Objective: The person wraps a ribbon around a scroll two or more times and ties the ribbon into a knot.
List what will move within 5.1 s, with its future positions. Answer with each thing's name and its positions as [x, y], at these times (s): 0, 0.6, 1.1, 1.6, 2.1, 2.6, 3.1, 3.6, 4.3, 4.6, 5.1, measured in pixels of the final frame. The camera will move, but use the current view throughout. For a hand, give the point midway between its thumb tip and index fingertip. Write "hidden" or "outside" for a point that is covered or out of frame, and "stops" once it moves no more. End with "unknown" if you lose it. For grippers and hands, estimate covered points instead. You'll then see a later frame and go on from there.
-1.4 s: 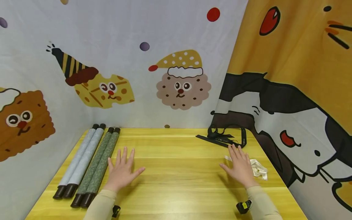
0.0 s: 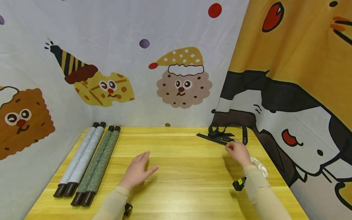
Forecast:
white ribbon: [260, 167] [239, 156] [253, 163] [238, 159] [238, 159] [237, 159] [236, 159] [234, 158] [210, 164] [206, 164] [201, 164]
left hand: [154, 160] [155, 159] [165, 156] [177, 162] [182, 162] [183, 169] [183, 170] [181, 163] [165, 158] [154, 156] [137, 159]
right hand: [228, 149] [233, 129] [208, 143] [189, 157] [198, 158] [202, 162] [204, 163] [202, 167] [213, 165] [218, 167] [224, 167]

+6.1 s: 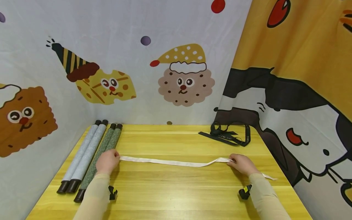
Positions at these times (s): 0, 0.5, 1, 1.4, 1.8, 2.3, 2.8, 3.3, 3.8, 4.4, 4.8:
green scroll: [98, 158] [98, 158] [101, 159] [105, 156] [119, 152] [152, 154] [167, 156] [170, 157] stops
left hand: [118, 158] [107, 157] [105, 163] [106, 162] [120, 153] [152, 153] [170, 157] [174, 155] [169, 156] [147, 155] [145, 160]

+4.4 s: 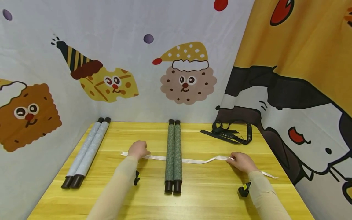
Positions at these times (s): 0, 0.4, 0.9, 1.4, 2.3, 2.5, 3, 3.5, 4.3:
white ribbon: [195, 161] [195, 161] [192, 160] [187, 158] [184, 156] [184, 155] [183, 156] [184, 155] [183, 153]
left hand: [149, 152] [147, 157] [140, 149] [124, 143] [111, 141] [125, 142] [145, 153] [138, 149] [135, 145]
right hand: [230, 162] [230, 162] [228, 158] [224, 153] [222, 151] [221, 151] [220, 153] [219, 150] [214, 140]

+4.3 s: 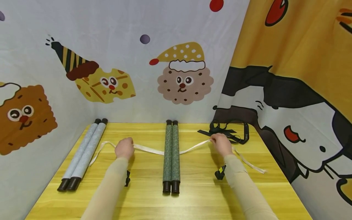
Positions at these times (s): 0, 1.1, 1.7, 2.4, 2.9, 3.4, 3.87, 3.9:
left hand: [132, 146] [129, 148] [134, 150] [132, 148] [129, 150] [134, 142] [140, 133] [140, 132]
right hand: [212, 140] [207, 145] [205, 148] [202, 146] [208, 147] [210, 139] [204, 130] [204, 130]

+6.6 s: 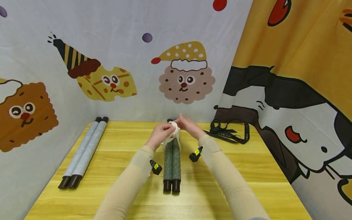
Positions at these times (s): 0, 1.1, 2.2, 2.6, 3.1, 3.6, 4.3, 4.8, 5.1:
white ribbon: [174, 130] [174, 133] [173, 132] [173, 133] [174, 133] [175, 131] [174, 138] [172, 146] [172, 147]
left hand: [177, 129] [174, 127] [172, 136] [172, 135] [171, 139] [160, 129] [140, 132] [126, 142] [124, 147]
right hand: [176, 119] [176, 129] [175, 127] [175, 129] [177, 129] [186, 127] [196, 138] [205, 146] [206, 150]

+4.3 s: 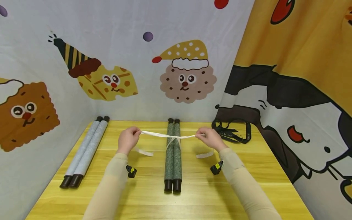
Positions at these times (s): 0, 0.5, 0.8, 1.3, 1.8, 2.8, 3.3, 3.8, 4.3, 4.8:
white ribbon: [175, 137] [173, 146] stops
left hand: [141, 132] [127, 142] [125, 147] [125, 151] [124, 141] [151, 151] [154, 148] [165, 141] [167, 137] [167, 137]
right hand: [197, 137] [206, 146] [207, 150] [205, 154] [206, 155] [206, 155] [206, 155] [206, 155] [205, 154] [203, 146]

